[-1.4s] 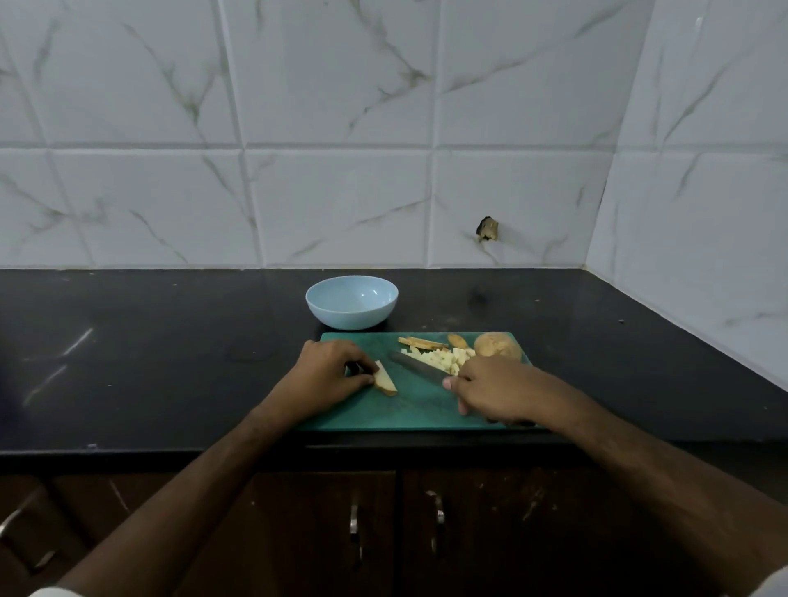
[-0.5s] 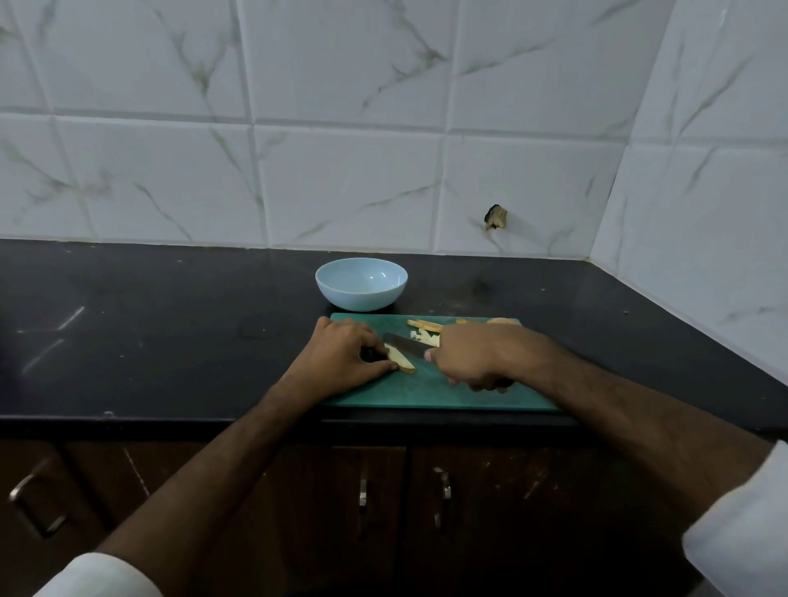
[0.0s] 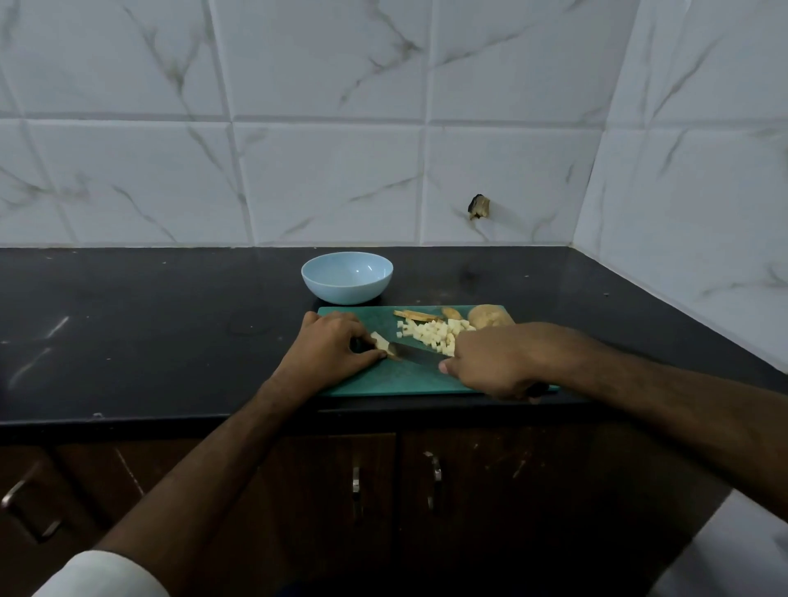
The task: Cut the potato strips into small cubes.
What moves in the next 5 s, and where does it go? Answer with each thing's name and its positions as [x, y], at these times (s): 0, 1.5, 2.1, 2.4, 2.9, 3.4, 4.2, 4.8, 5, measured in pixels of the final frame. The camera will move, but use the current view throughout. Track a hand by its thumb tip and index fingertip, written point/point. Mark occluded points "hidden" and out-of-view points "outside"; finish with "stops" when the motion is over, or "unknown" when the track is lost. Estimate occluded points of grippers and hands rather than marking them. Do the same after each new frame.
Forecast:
kitchen knife: [431, 359] [443, 371] [423, 356] [440, 371] [417, 353] [436, 367] [431, 354] [429, 375] [407, 356]
potato slice: [382, 345] [386, 349] [381, 347] [375, 342] [374, 346] [373, 343] [372, 344] [370, 346] [366, 348]
left hand: [385, 349]/[375, 343] [377, 348]/[371, 346] [375, 350]/[372, 348] [376, 348]/[372, 345] [374, 352]/[371, 340] [373, 350]/[364, 329] [368, 347]/[359, 334] [361, 346]/[350, 349] [358, 345]/[350, 349]
right hand: [453, 365]/[466, 387] [448, 380]/[475, 403] [426, 361]/[450, 382] [446, 380]/[475, 403] [419, 357]/[445, 373] [440, 370]/[470, 389] [435, 359]/[465, 380] [435, 384]/[462, 409] [413, 362]/[441, 386]

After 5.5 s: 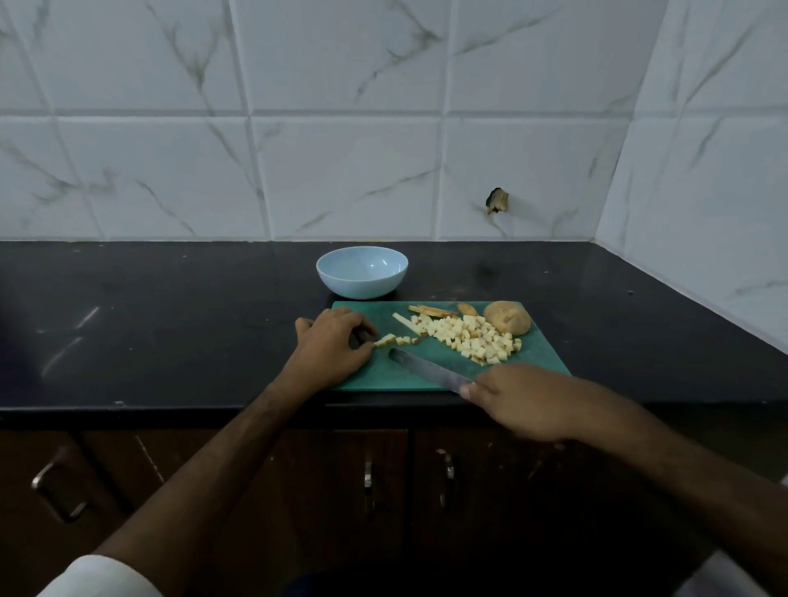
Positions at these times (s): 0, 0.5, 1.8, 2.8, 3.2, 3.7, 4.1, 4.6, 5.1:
kitchen knife: [446, 378] [509, 258] [489, 274] [448, 336] [438, 355] [434, 343] [431, 351] [428, 347] [419, 359]
thin potato strip: [405, 322] [405, 322] [403, 332] [390, 335] [386, 337] [382, 339] [380, 339] stops
left hand: [372, 341]/[377, 334] [401, 343]/[419, 335] [384, 339]/[394, 328] [376, 343]/[381, 338] [374, 343]/[380, 338] [368, 341]/[379, 336] [373, 343]/[373, 324] [377, 343]/[371, 318] [373, 345]/[371, 318]
right hand: [461, 380]/[490, 411] [513, 278]/[509, 310] [494, 293]/[496, 326] [452, 341]/[473, 364] [443, 352]/[466, 375] [438, 347]/[462, 369] [436, 356]/[462, 376] [434, 354]/[458, 376] [427, 362]/[454, 385]

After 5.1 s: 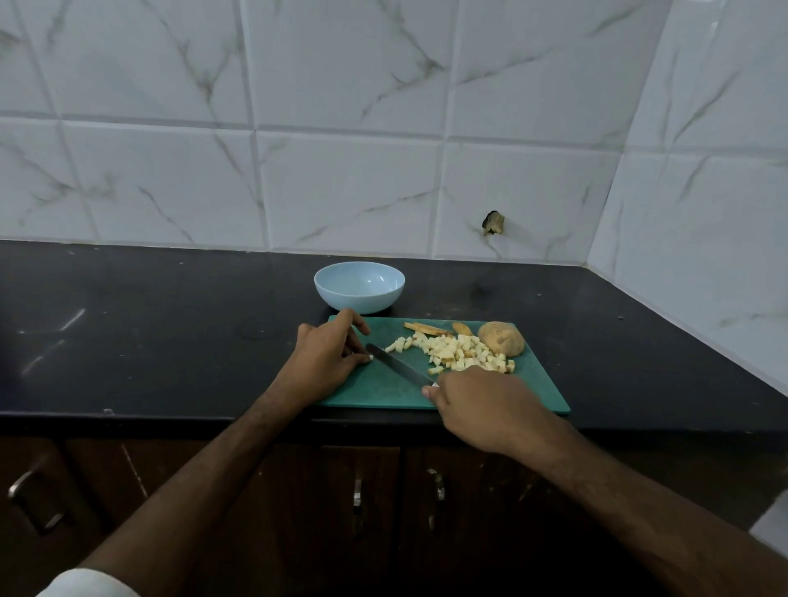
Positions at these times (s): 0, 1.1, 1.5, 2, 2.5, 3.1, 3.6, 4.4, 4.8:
kitchen knife: [414, 377] [551, 289] [543, 289] [541, 290] [542, 289] [538, 289] [522, 284] [432, 361] [425, 356]
potato slice with skin: [427, 330] [427, 330] [432, 330] [435, 328] [413, 325] [385, 359] [395, 361] [403, 360] [405, 360]
potato slice with skin: [431, 327] [431, 327] [437, 328] [435, 324] [409, 310] [393, 330] stops
left hand: [368, 360]/[367, 334] [407, 345]/[425, 325] [437, 326]/[443, 320] [439, 330]/[439, 318] [409, 321]/[411, 307] [386, 330]/[399, 316] [389, 362]/[398, 350] [413, 371]/[387, 357] [414, 370]/[389, 355]
right hand: [422, 381]/[447, 405] [549, 302]/[539, 331] [543, 303]/[533, 331] [542, 304]/[532, 331] [542, 304]/[534, 331] [537, 305]/[531, 335] [525, 307]/[526, 337] [439, 364]/[460, 378] [430, 357]/[451, 374]

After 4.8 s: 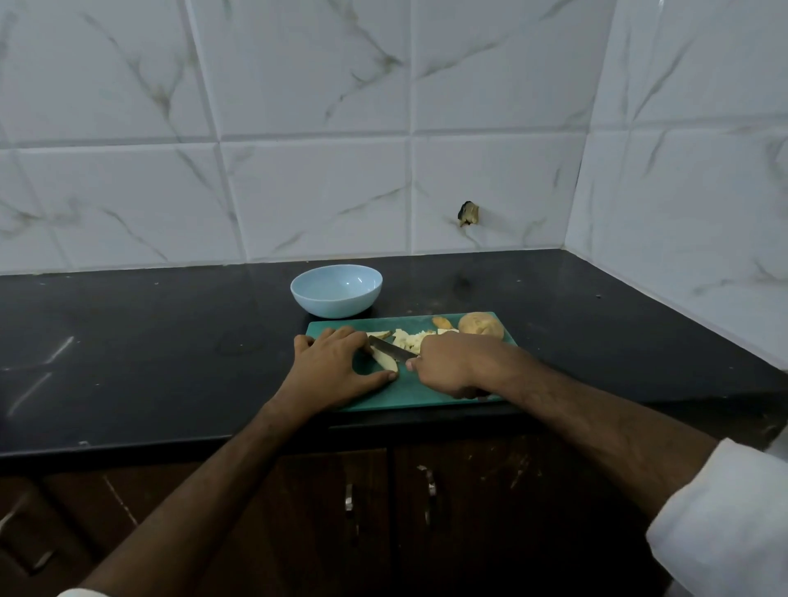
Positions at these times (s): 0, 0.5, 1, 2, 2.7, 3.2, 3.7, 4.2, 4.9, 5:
kitchen knife: [403, 354] [443, 389] [433, 374] [416, 382] [411, 369] [404, 373] [406, 379] [404, 367] [397, 384] [395, 386]
potato slice with skin: [385, 361] [383, 360] [379, 369] [367, 366] [363, 367] [367, 365] [365, 366] [366, 364] [362, 367] [359, 368]
left hand: [394, 370]/[369, 357] [395, 370]/[372, 349] [360, 362]/[355, 360] [352, 373]/[356, 366] [349, 376]/[357, 366] [351, 377]/[356, 367] [351, 378]/[354, 370] stops
right hand: [408, 356]/[430, 370] [449, 402]/[482, 428] [440, 381]/[464, 395] [416, 390]/[439, 407] [413, 376]/[436, 396] [406, 382]/[428, 398] [408, 388]/[431, 408] [408, 375]/[431, 393] [399, 392]/[424, 413] [399, 394]/[423, 413]

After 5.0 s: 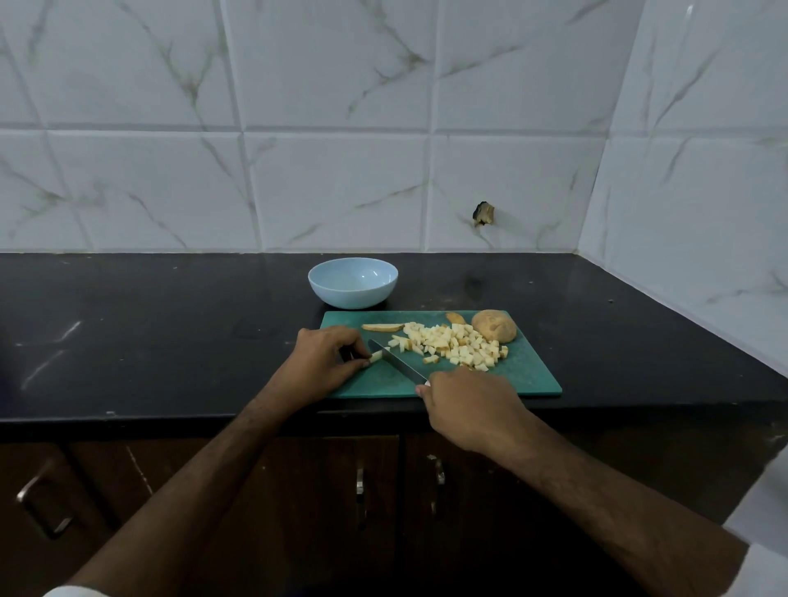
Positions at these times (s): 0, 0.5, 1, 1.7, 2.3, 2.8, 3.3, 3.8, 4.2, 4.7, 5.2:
kitchen knife: [411, 374] [405, 373] [405, 360] [427, 384] [490, 282] [495, 285] [489, 288] [444, 337] [435, 371] [437, 355] [433, 368]
thin potato strip: [401, 342] [401, 342] [401, 342] [401, 342] [408, 342] [414, 342] [400, 348] [392, 352] stops
left hand: [366, 365]/[366, 361] [367, 365]/[365, 361] [365, 364]/[363, 361] [368, 359]/[370, 337] [394, 354]/[403, 337] [399, 336]/[418, 328] [388, 353]/[394, 345] [375, 355]/[381, 352] [376, 356]/[386, 350] [379, 359]/[385, 350] [374, 363]/[378, 360]
right hand: [415, 382]/[437, 402] [407, 380]/[428, 398] [408, 367]/[431, 390] [438, 392]/[467, 415] [497, 300]/[501, 331] [501, 304]/[502, 333] [496, 306]/[500, 336] [452, 343]/[472, 374] [437, 380]/[458, 402] [440, 361]/[467, 385] [438, 376]/[456, 385]

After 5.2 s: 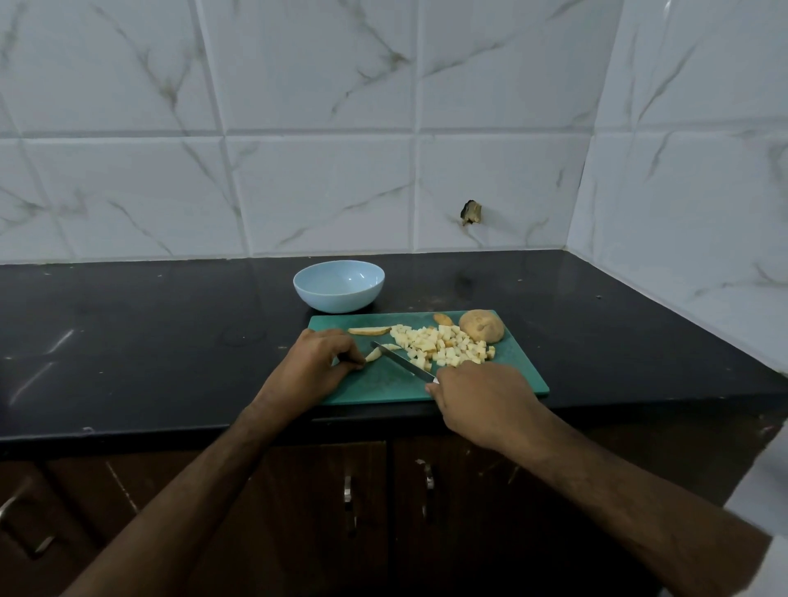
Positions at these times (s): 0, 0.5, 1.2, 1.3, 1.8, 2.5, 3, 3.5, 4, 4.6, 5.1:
kitchen knife: [419, 372] [420, 367] [411, 364] [409, 371] [405, 364] [420, 372] [415, 367] [430, 351] [445, 363] [427, 344] [425, 351]
potato slice with skin: [369, 331] [369, 331] [369, 331] [369, 331] [369, 331] [369, 331] [370, 332] [372, 336] [374, 335] [362, 341] [371, 348]
left hand: [359, 369]/[363, 366] [364, 366]/[368, 358] [364, 366]/[368, 360] [364, 366]/[367, 361] [364, 364]/[353, 348] [352, 355]/[355, 340] [349, 333]/[363, 320] [361, 336]/[360, 335] [372, 336]/[363, 339] [357, 349]/[359, 338] [361, 357]/[365, 345]
right hand: [422, 380]/[443, 389] [428, 370]/[448, 379] [418, 375]/[437, 385] [414, 382]/[435, 395] [412, 375]/[433, 390] [427, 374]/[450, 386] [419, 373]/[443, 392] [435, 354]/[458, 377] [455, 367]/[480, 390] [433, 348]/[455, 374] [430, 355]/[455, 378]

